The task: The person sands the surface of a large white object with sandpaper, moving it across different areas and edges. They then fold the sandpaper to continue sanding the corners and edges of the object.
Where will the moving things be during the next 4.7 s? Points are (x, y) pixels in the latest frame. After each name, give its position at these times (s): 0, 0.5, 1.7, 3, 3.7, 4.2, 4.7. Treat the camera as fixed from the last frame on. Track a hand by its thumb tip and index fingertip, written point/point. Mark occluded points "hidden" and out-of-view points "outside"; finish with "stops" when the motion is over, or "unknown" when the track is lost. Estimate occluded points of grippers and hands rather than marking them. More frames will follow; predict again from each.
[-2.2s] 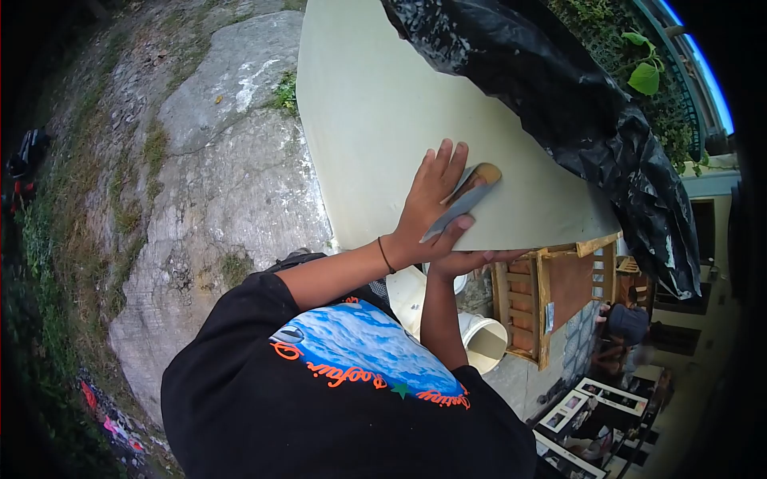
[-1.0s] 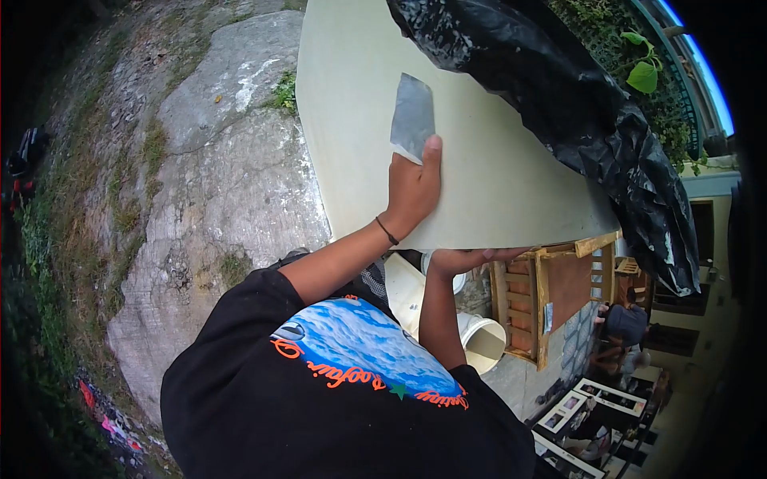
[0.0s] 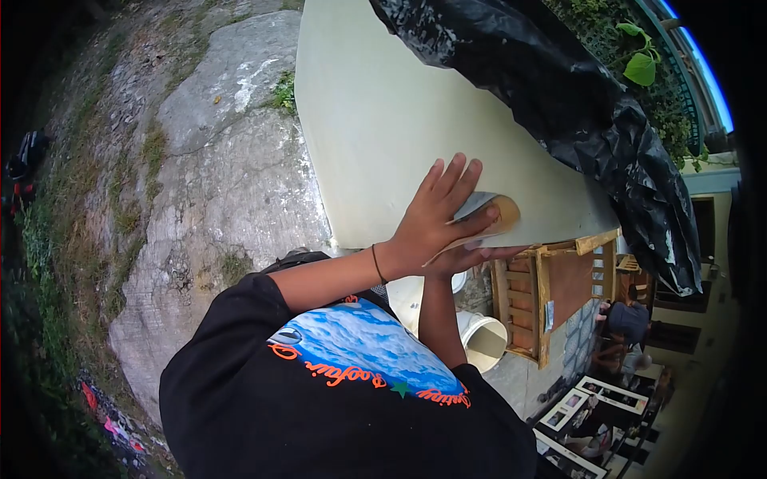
gray sandpaper sheet with tan backing: (489, 213) (418, 167) (439, 124) (406, 149) (362, 146) (374, 158) (398, 189)
left hand: (481, 231)/(481, 193) (437, 178)/(432, 151) (455, 152)/(442, 124) (424, 170)/(424, 172) (383, 162)/(385, 185) (394, 174)/(393, 181) (414, 210)/(409, 193)

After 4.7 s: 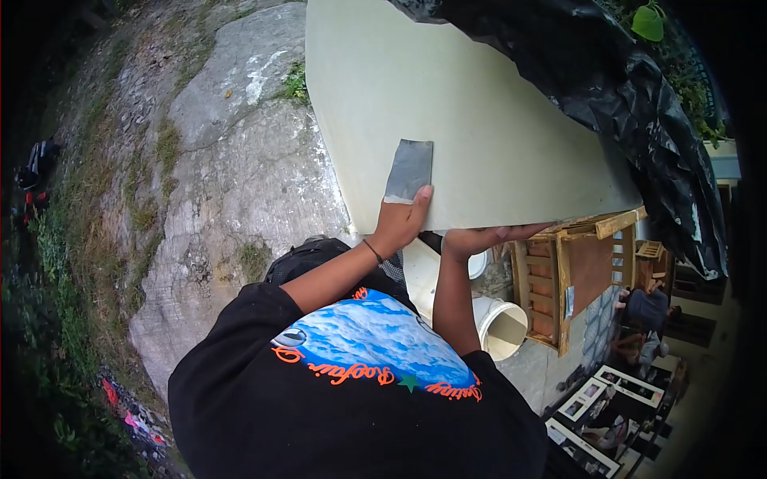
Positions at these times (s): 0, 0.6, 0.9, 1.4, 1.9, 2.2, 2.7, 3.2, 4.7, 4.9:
gray sandpaper sheet with tan backing: (410, 170) (395, 164) (385, 156) (372, 164) (387, 160) (393, 165) (377, 158) (390, 177) (476, 220) (470, 239)
left hand: (427, 191)/(422, 174) (414, 186)/(408, 204) (409, 182)/(404, 183) (391, 187)/(387, 197) (409, 186)/(403, 184) (417, 185)/(412, 171) (400, 169)/(408, 194) (412, 193)/(423, 222) (476, 216)/(492, 205) (477, 229)/(489, 209)
right hand: (506, 226)/(554, 217) (504, 225)/(554, 215) (505, 226)/(554, 213) (525, 229)/(567, 212) (552, 232)/(591, 213) (551, 226)/(592, 213) (545, 215)/(593, 215) unknown

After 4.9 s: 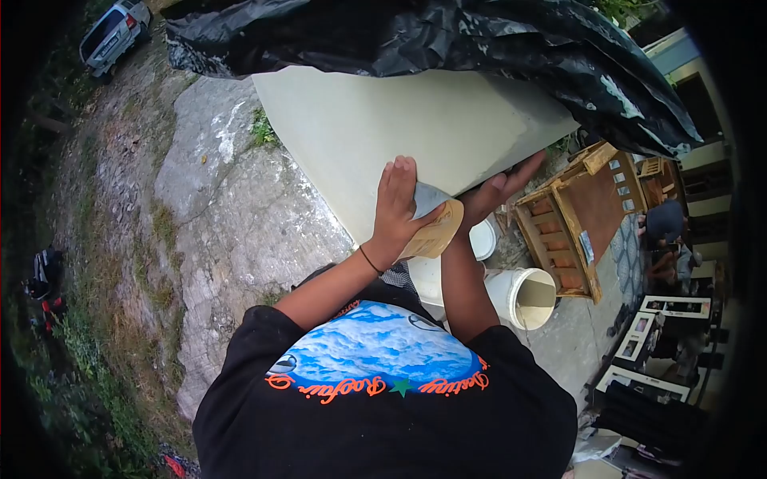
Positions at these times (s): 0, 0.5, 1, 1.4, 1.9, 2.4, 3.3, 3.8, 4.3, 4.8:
gray sandpaper sheet with tan backing: (436, 223) (427, 219) (427, 207) (448, 200) (460, 206) (473, 185) (431, 215) (414, 228) (391, 251) (364, 215)
left hand: (441, 211)/(441, 187) (444, 227)/(441, 183) (447, 236)/(422, 173) (423, 184)/(394, 152) (446, 172)/(431, 162) (476, 145)/(443, 156) (434, 187)/(414, 194) (420, 207)/(400, 213) (389, 234)/(380, 243) (330, 223)/(349, 219)
right hand: (507, 178)/(538, 150) (532, 212)/(536, 161) (434, 243)/(489, 194) (466, 199)/(467, 189) (480, 189)/(490, 185) (489, 154)/(489, 148) (439, 197)/(442, 198) (422, 211)/(422, 212) (402, 237)/(404, 238) (385, 250)/(383, 235)

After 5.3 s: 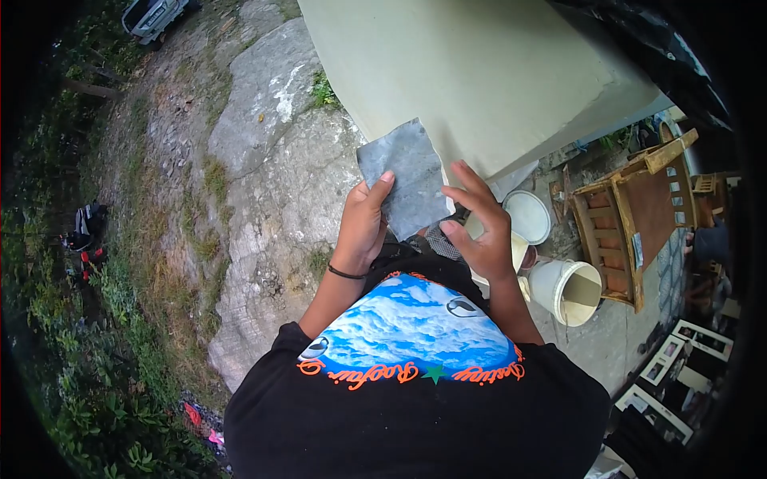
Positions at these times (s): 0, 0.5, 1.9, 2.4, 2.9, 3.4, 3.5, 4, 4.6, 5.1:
gray sandpaper sheet with tan backing: (405, 177) (398, 181) (372, 125) (434, 97) (487, 81) (454, 44) (415, 36) (520, 67) (455, 59) (449, 119)
left hand: (388, 172)/(401, 168) (376, 177)/(394, 173) (386, 135)/(377, 126) (461, 112)/(468, 118) (502, 118)/(483, 71) (467, 84)/(455, 51) (450, 57)/(438, 40) (527, 113)/(514, 57) (480, 83)/(473, 73) (463, 133)/(441, 101)
right hand: (438, 230)/(438, 195) (438, 201)/(436, 210) (595, 163)/(614, 147) (556, 154)/(623, 137) (550, 157)/(617, 123) (550, 159)/(616, 124) (547, 153)/(618, 123) (551, 156)/(616, 126) (557, 158)/(615, 123) (535, 158)/(615, 126)

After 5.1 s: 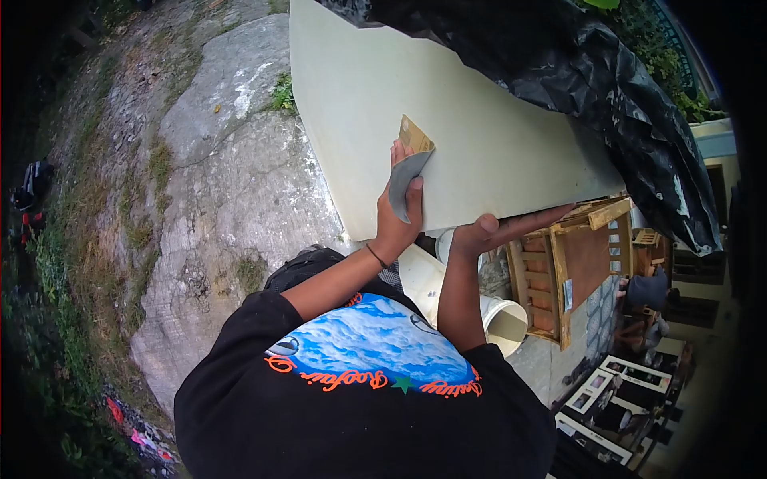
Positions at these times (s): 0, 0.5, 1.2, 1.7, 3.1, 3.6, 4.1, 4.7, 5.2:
gray sandpaper sheet with tan backing: (410, 165) (436, 142) (410, 200) (446, 190) (354, 107) (362, 129) (404, 203) (368, 176) (430, 216)
left hand: (420, 182)/(406, 146) (439, 171)/(430, 132) (420, 215)/(408, 187) (443, 221)/(438, 179) (371, 111)/(386, 141) (381, 134)/(394, 154) (417, 212)/(407, 192) (389, 191)/(387, 202) (428, 236)/(427, 199)

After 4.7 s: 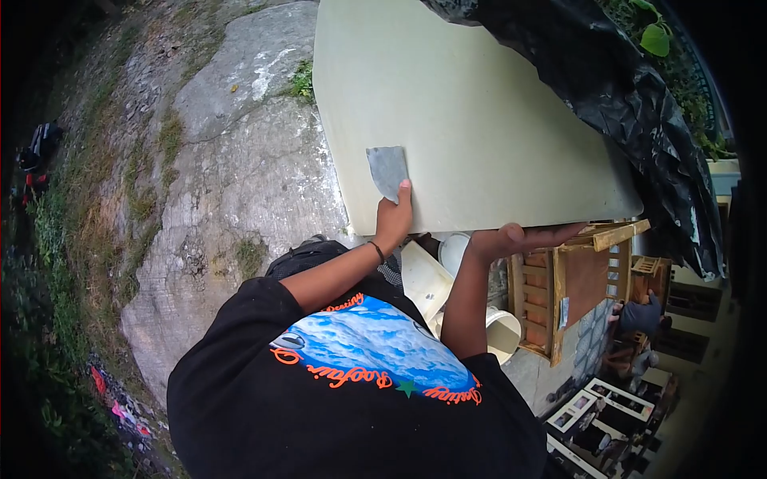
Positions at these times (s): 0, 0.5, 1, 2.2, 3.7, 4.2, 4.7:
gray sandpaper sheet with tan backing: (388, 171) (451, 217) (410, 190) (400, 173) (433, 224) (427, 224) (448, 240)
left hand: (408, 188)/(404, 199) (446, 236)/(450, 200) (426, 196)/(420, 175) (414, 184)/(412, 200) (439, 241)/(434, 220) (439, 249)/(426, 207) (433, 261)/(435, 215)

